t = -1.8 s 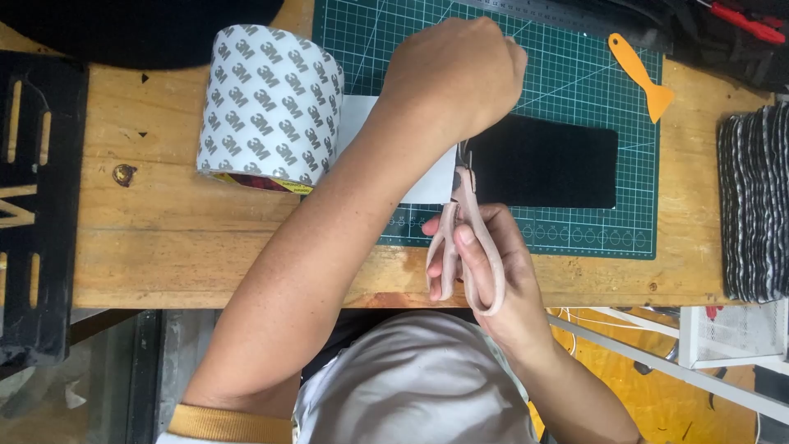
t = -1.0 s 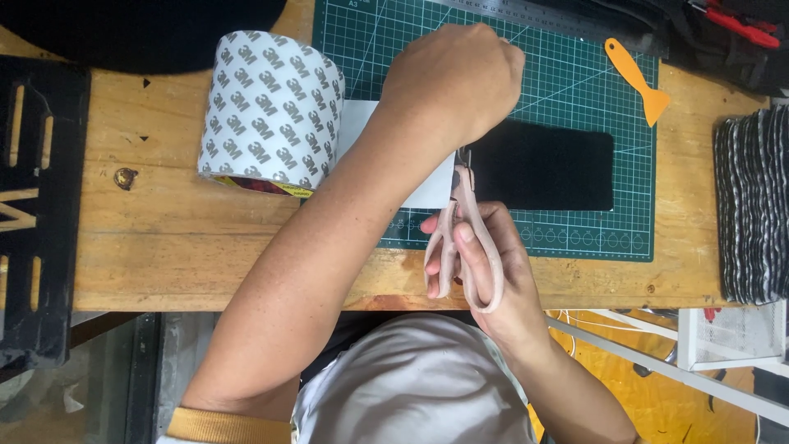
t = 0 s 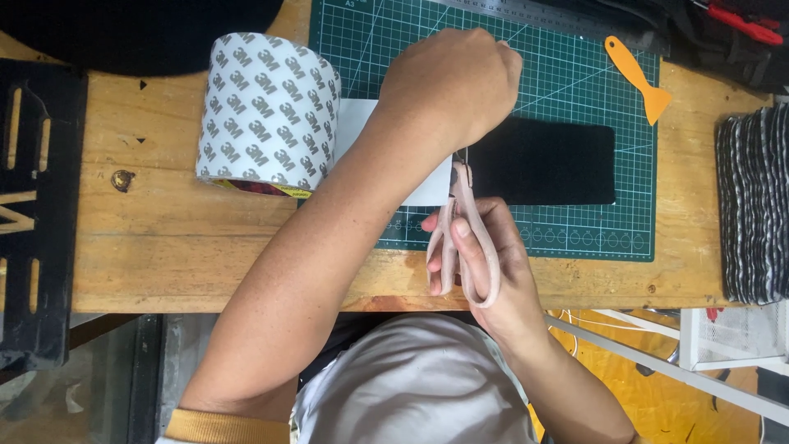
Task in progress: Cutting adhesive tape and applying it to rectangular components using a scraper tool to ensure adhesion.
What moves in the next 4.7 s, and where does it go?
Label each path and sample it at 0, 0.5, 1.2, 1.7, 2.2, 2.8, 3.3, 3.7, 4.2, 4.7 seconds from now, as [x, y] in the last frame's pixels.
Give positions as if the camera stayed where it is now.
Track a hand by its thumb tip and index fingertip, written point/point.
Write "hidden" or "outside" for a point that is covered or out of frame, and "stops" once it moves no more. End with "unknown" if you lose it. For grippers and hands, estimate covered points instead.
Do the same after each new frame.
beige scissors: [461, 200] [484, 196] [688, 156] [748, 122] [775, 120] [779, 132] outside stops
roll of 3M adhesive tape: [269, 115] [269, 115] [269, 115] [275, 112] [320, 107] [275, 109] [297, 97] [307, 94] stops
black rectangular pad with tape backing: [536, 162] [536, 161] [536, 161] [536, 161] [536, 161] [536, 161] [536, 161] [539, 159] [600, 124] [580, 101]
left hand: [488, 59]/[478, 114] [523, 21]/[479, 107] [657, 39]/[566, 40] [298, 153]/[172, 85] [381, 170]/[343, 86] [330, 158]/[311, 107] [380, 147]/[338, 83] [470, 135]/[445, 67] [520, 106]/[517, 105] [487, 107]/[522, 87]
right hand: [458, 224]/[454, 223] [490, 224]/[468, 219] [622, 204]/[650, 161] [673, 174]/[700, 126] [675, 170]/[715, 128] [700, 164]/[713, 154] [627, 166]/[633, 106] [581, 170]/[585, 123] [666, 141]/[672, 118] [659, 127]/[665, 116]

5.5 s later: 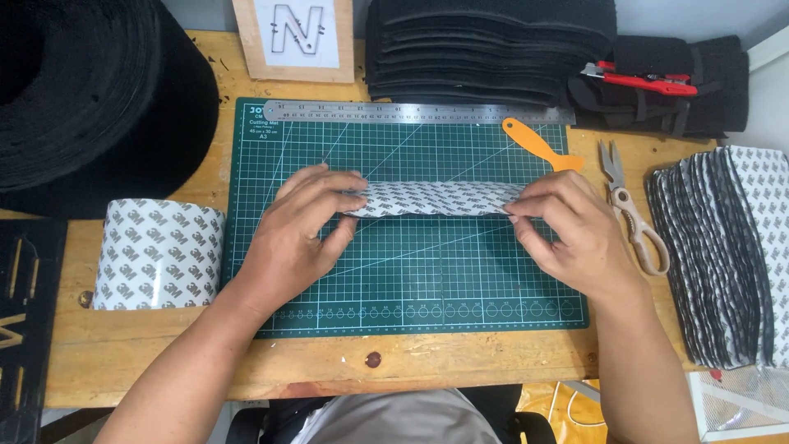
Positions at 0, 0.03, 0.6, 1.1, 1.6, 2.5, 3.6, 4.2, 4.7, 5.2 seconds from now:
black rectangular pad with tape backing: [438, 199] [438, 199] [439, 245] [431, 238] [432, 245] [435, 246] [415, 251] stops
orange plastic scraper: [542, 148] [542, 148] [542, 148] [545, 151] [543, 161] [454, 171] [429, 162] [437, 138] [430, 207] [472, 284]
left hand: [356, 216]/[366, 210] [356, 216]/[366, 210] [352, 214]/[354, 182] [371, 236]/[359, 195] [367, 226]/[368, 198] [405, 261]/[374, 192] [416, 274]/[387, 185] [412, 273]/[385, 178] [395, 237]/[384, 180] [395, 236]/[384, 185]
right hand: [513, 215]/[507, 214] [514, 213]/[507, 213] [510, 239]/[505, 232] [546, 173]/[556, 156] [541, 180]/[538, 174] [437, 188]/[447, 196] [423, 190]/[435, 193] [419, 144]/[421, 144] [430, 199]/[412, 196] [479, 276]/[450, 269]

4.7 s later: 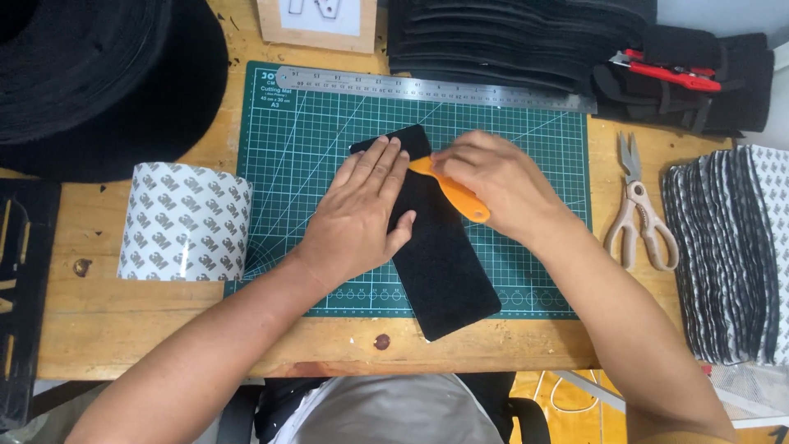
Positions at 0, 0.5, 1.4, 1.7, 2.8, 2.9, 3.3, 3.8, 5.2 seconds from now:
black rectangular pad with tape backing: [427, 233] [426, 233] [429, 223] [427, 223] [427, 222] [428, 222] [427, 222] [429, 220] [464, 164]
orange plastic scraper: [451, 189] [489, 269] [517, 242] [466, 172] [454, 165] [461, 184] [500, 282] [560, 235] [608, 185]
left hand: [413, 218]/[403, 158] [413, 217]/[403, 164] [423, 208]/[403, 143] [417, 213]/[404, 140] [419, 214]/[402, 143] [419, 214]/[402, 143] [420, 213]/[402, 147] [423, 201]/[412, 142] [367, 143]/[366, 136]
right hand: [451, 181]/[433, 177] [495, 262]/[467, 254] [492, 260]/[480, 244] [456, 200]/[455, 202] [454, 163]/[432, 148] [463, 181]/[440, 168] [507, 288]/[473, 262] [547, 269]/[554, 267] [489, 181]/[494, 183]

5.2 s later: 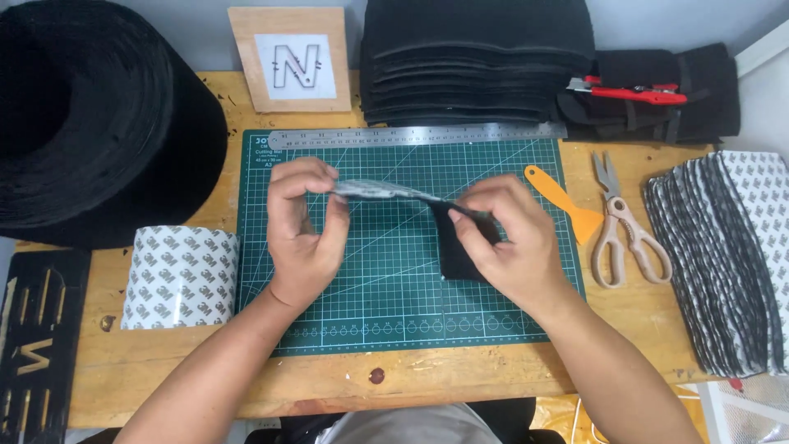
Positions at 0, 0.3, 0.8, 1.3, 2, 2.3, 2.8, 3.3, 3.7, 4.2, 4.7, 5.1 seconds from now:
orange plastic scraper: [565, 203] [565, 203] [565, 203] [550, 196] [498, 179] [423, 185] [420, 194] [410, 191] [409, 200] [407, 205] [408, 194] [399, 198]
left hand: [336, 192]/[330, 187] [340, 189]/[337, 192] [351, 197]/[358, 175] [374, 223]/[365, 200] [379, 228]/[389, 207] [376, 226]/[382, 214] [379, 225]/[385, 213] [380, 222]/[387, 212] [379, 227]/[391, 204] [378, 236]/[388, 206] [376, 242]/[390, 205] [364, 237]/[390, 205]
right hand: [454, 213]/[458, 214] [483, 199]/[461, 203] [461, 249]/[439, 240] [545, 199]/[564, 191] [499, 180]/[503, 175] [417, 184]/[423, 172] [421, 197]/[413, 191] [423, 215]/[418, 213] [418, 226]/[413, 221] [420, 230]/[427, 231] [412, 217]/[409, 213] [407, 224]/[406, 218]

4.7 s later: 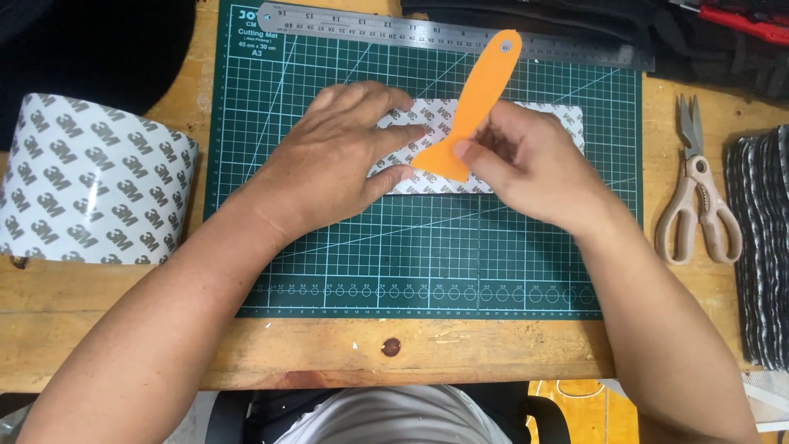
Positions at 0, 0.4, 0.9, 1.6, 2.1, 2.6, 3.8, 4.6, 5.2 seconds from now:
black rectangular pad with tape backing: [475, 147] [472, 149] [467, 147] [468, 147] [468, 147] [465, 148] [457, 151] stops
orange plastic scraper: [471, 110] [456, 114] [446, 123] [442, 127] [439, 128] [435, 127] [403, 129] [429, 116] [452, 131]
left hand: [402, 178]/[426, 130] [388, 169]/[426, 130] [389, 171]/[424, 129] [400, 185]/[420, 131] [396, 188]/[420, 131] [371, 184]/[416, 128] [333, 181]/[413, 122] [326, 182]/[410, 128] [332, 167]/[408, 148]
right hand: [458, 149]/[452, 143] [448, 157]/[445, 150] [443, 165]/[446, 162] [437, 170]/[446, 168] [435, 170]/[446, 168] [433, 171]/[448, 174] [407, 174]/[422, 179] [431, 162]/[437, 166] [455, 175]/[462, 178]

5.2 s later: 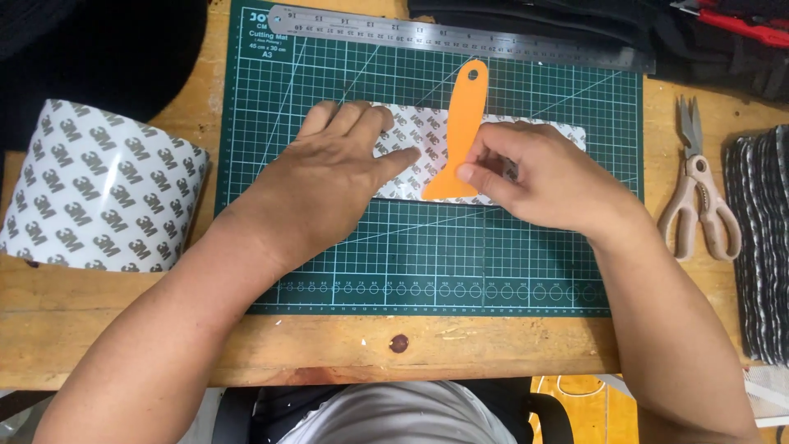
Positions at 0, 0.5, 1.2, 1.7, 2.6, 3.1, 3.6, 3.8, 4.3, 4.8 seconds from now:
orange plastic scraper: [461, 133] [477, 132] [508, 148] [522, 145] [538, 143] [512, 131] [508, 142] [508, 146] [541, 153] [483, 217]
left hand: [341, 168]/[416, 150] [420, 184]/[403, 166] [413, 186]/[426, 148] [413, 187]/[424, 147] [415, 186]/[423, 147] [414, 187]/[423, 148] [413, 185]/[423, 147] [410, 184]/[428, 137] [406, 182]/[436, 156] [411, 172]/[429, 146]
right hand: [462, 177]/[469, 180] [483, 173]/[485, 175] [512, 186]/[517, 188] [526, 185]/[530, 184] [543, 182]/[550, 183] [513, 175]/[522, 176] [513, 179]/[522, 179] [514, 182]/[523, 183] [511, 170]/[509, 156] [469, 210]/[444, 187]

